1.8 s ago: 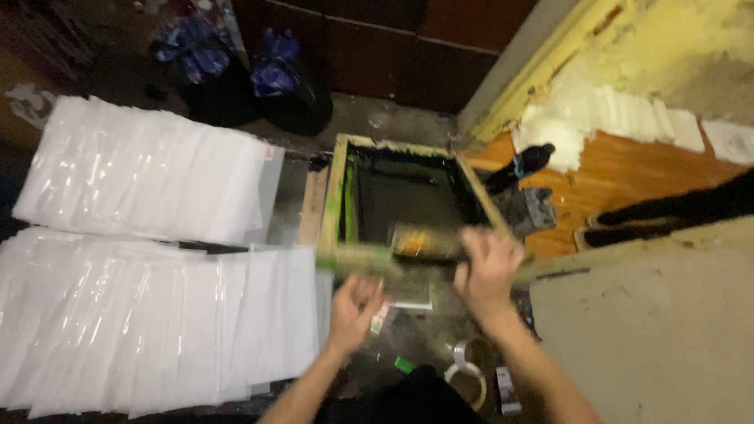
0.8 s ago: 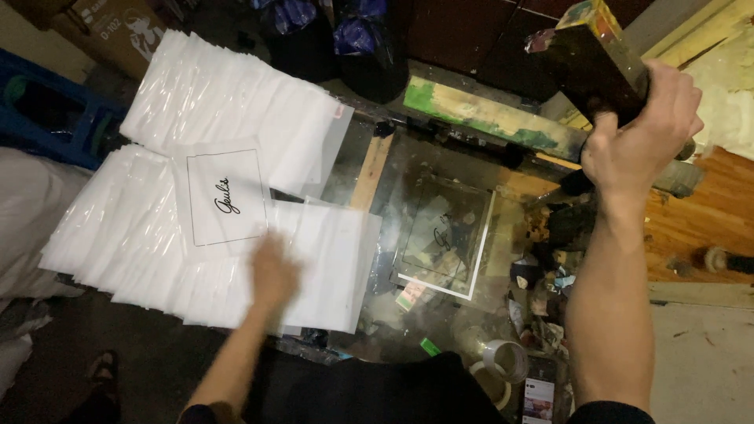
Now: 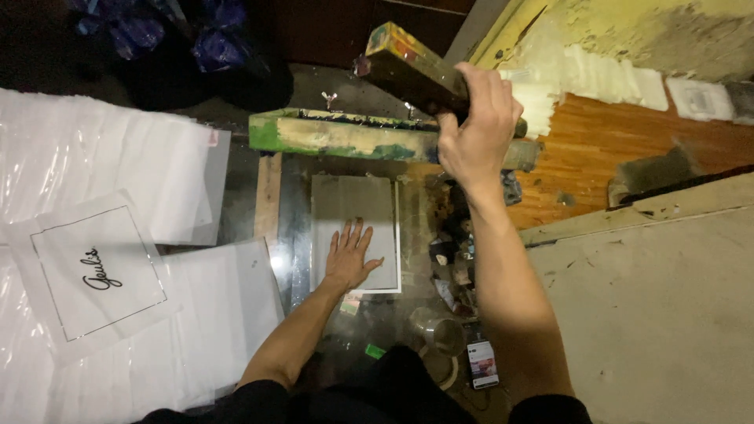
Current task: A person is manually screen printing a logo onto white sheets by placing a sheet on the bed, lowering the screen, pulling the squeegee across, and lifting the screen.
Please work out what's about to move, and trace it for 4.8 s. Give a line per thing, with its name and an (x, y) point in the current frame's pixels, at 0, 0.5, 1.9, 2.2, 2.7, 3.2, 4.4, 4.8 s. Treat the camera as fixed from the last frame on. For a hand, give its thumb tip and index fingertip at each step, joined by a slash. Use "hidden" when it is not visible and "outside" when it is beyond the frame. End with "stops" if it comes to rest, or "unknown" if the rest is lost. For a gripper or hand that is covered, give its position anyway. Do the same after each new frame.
wooden screen printing frame: (389, 138) (392, 141) (356, 220) (359, 221) (366, 201) (398, 136) (405, 111) (394, 115)
wooden squeegee: (434, 80) (435, 83) (364, 286) (358, 174) (395, 241) (438, 66) (439, 50) (426, 46)
white plastic sheet: (353, 232) (357, 235) hidden hidden hidden (352, 240) (50, 272) (50, 272)
white plastic sheet: hidden hidden hidden hidden hidden hidden (307, 280) (354, 232)
left hand: (381, 259)/(369, 229) (384, 260)/(372, 231) (332, 323)/(327, 317) (329, 326)/(330, 317) (343, 304)/(338, 288) (309, 258)/(307, 264) (329, 298)/(331, 275) (370, 253)/(367, 229)
right hand: (449, 119)/(455, 74) (445, 121)/(453, 81) (368, 287)/(361, 273) (358, 196)/(356, 167) (413, 266)/(402, 232) (454, 105)/(458, 56) (440, 67)/(455, 25) (442, 74)/(448, 35)

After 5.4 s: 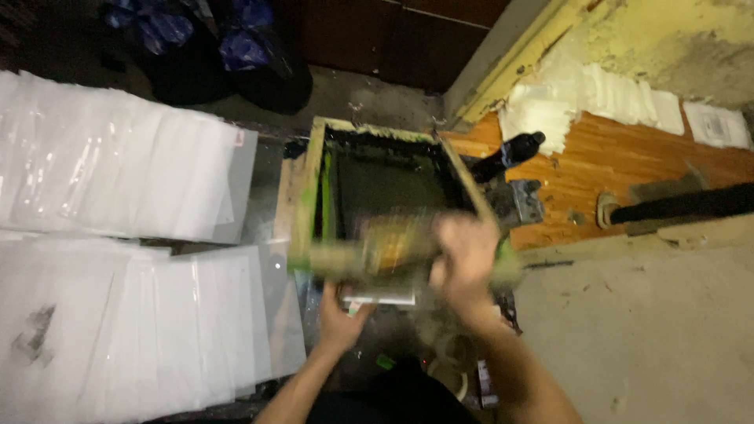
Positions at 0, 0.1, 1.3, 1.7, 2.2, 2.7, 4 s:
wooden screen printing frame: (395, 200) (382, 224) (376, 224) (371, 232) (397, 184) (431, 130) (422, 125)
wooden squeegee: (418, 241) (397, 275) (377, 286) (381, 179) (446, 182) (483, 70) (471, 64)
white plastic sheet: (377, 290) (377, 290) (377, 290) (377, 290) (377, 290) (327, 249) (87, 289)
left hand: (374, 298)/(355, 279) (358, 314)/(347, 306) (334, 341)/(335, 331) (332, 329)/(334, 317) (345, 262)/(338, 252) (280, 282)/(278, 289) (385, 259)/(379, 232)
right hand: (439, 246)/(435, 222) (415, 275)/(402, 251) (379, 292)/(375, 272) (381, 195)/(375, 171) (465, 219)/(468, 180) (491, 114)/(506, 61) (470, 88)/(491, 58)

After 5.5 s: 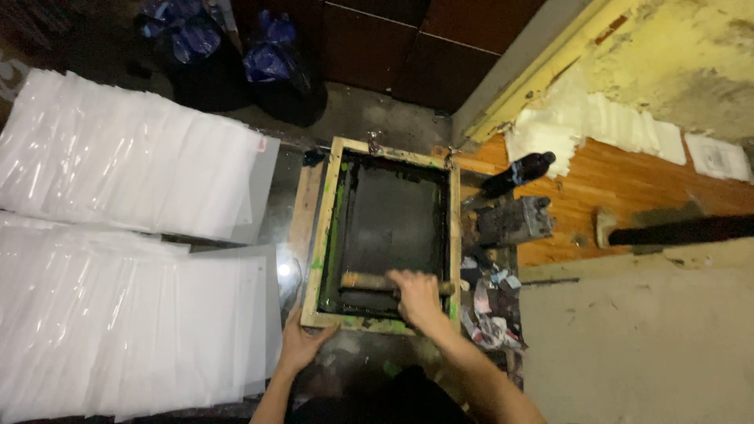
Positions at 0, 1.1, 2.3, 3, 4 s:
wooden screen printing frame: (386, 236) (385, 243) (459, 134) (463, 129) (447, 139)
wooden squeegee: (395, 284) (397, 186) (505, 70) (496, 72) (489, 89)
white plastic sheet: hidden hidden (213, 262) (105, 282) hidden
white plastic sheet: hidden hidden hidden (322, 315) (383, 246)
left hand: (337, 326)/(322, 302) (331, 322)/(311, 322) (175, 331)/(174, 342) (337, 348)/(342, 322) (409, 281)/(405, 253)
right hand: (409, 291)/(391, 269) (394, 198)/(392, 179) (512, 111)/(535, 73) (501, 99)/(527, 65) (490, 108)/(516, 79)

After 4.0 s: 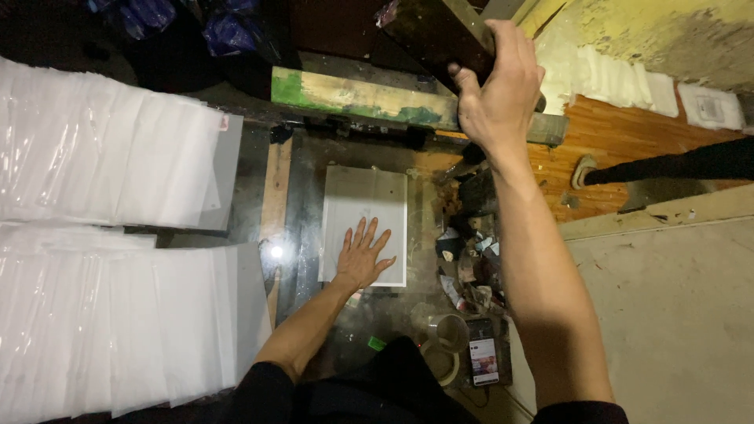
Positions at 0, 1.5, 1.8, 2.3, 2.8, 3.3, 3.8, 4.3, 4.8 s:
wooden screen printing frame: (412, 106) (367, 214) (368, 213) (366, 219) (403, 164) (424, 106) (437, 95) (424, 96) (418, 95)
wooden squeegee: (454, 45) (381, 255) (374, 278) (373, 168) (435, 121) (459, 44) (471, 31) (458, 31) (448, 35)
white plastic sheet: (365, 224) hidden hidden hidden (366, 239) (332, 240) (80, 301) stops
white plastic sheet: hidden hidden hidden hidden hidden hidden hidden (352, 255) (368, 222)
left hand: (393, 258)/(388, 229) (314, 302)/(323, 304) (311, 303)/(322, 316) (311, 296)/(320, 313) (325, 220)/(333, 224) (281, 288)/(279, 287) (205, 333)/(166, 316) (374, 285)/(377, 263) (393, 255)/(391, 231)
right hand: (457, 67)/(482, 31) (379, 275)/(379, 249) (373, 285)/(372, 264) (371, 186)/(368, 159) (453, 164)/(457, 122) (460, 65)/(482, 17) (468, 35)/(490, 3) (452, 43)/outside (448, 46)/outside

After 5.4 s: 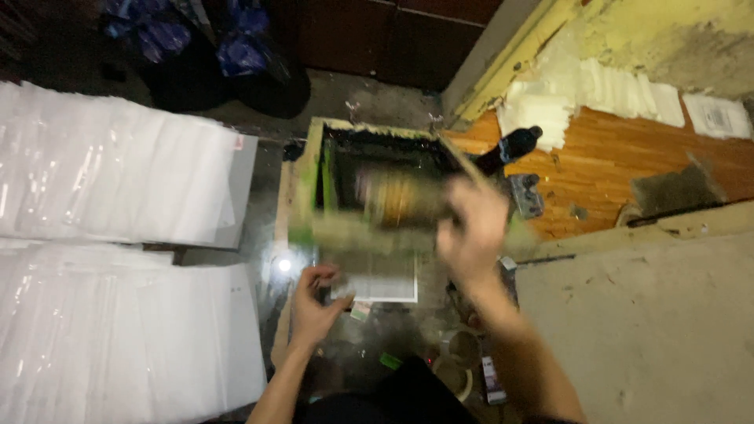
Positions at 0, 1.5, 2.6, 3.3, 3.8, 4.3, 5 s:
wooden screen printing frame: (401, 194) (374, 225) (402, 195) (432, 150) (437, 148) (421, 148) (421, 150)
wooden squeegee: (418, 198) (383, 285) (440, 192) (473, 88) (466, 91) (458, 90) (460, 92)
white plastic sheet: (377, 273) (377, 273) (377, 273) (164, 283) (81, 294) (81, 294) hidden
white plastic sheet: hidden hidden hidden hidden (227, 340) (369, 241) (376, 241)
left hand: (355, 296)/(332, 270) (325, 321)/(300, 319) (320, 252)/(312, 232) (131, 355)/(124, 364) (259, 365)/(260, 337) (395, 271)/(390, 243) (402, 269)/(391, 238)
right hand: (443, 212)/(443, 192) (381, 301)/(380, 273) (465, 217)/(465, 187) (484, 124)/(499, 86) (480, 119)/(498, 75) (458, 108)/(485, 76) (466, 124)/(488, 85)

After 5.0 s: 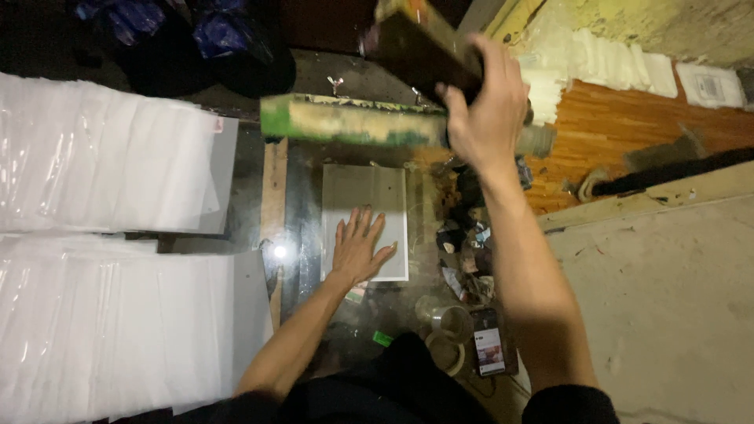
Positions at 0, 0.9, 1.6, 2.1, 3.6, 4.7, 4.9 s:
wooden screen printing frame: (401, 124) (366, 207) (363, 201) (371, 203) (414, 91) (369, 200) (363, 206)
wooden squeegee: (438, 59) (375, 237) (370, 188) (385, 253) (450, 25) (389, 249) (379, 164)
white plastic sheet: (364, 221) hidden hidden hidden (89, 268) stops
left hand: (392, 248)/(380, 218) (327, 301)/(329, 306) (320, 301)/(322, 304) (323, 299)/(327, 300) (343, 305)/(345, 280) (321, 298)/(298, 279) (321, 301)/(304, 300)
right hand: (447, 94)/(467, 50) (380, 250)/(372, 222) (371, 207)/(365, 181) (394, 260)/(385, 239) (460, 51)/(484, 7) (394, 253)/(388, 231) (375, 179)/(373, 156)

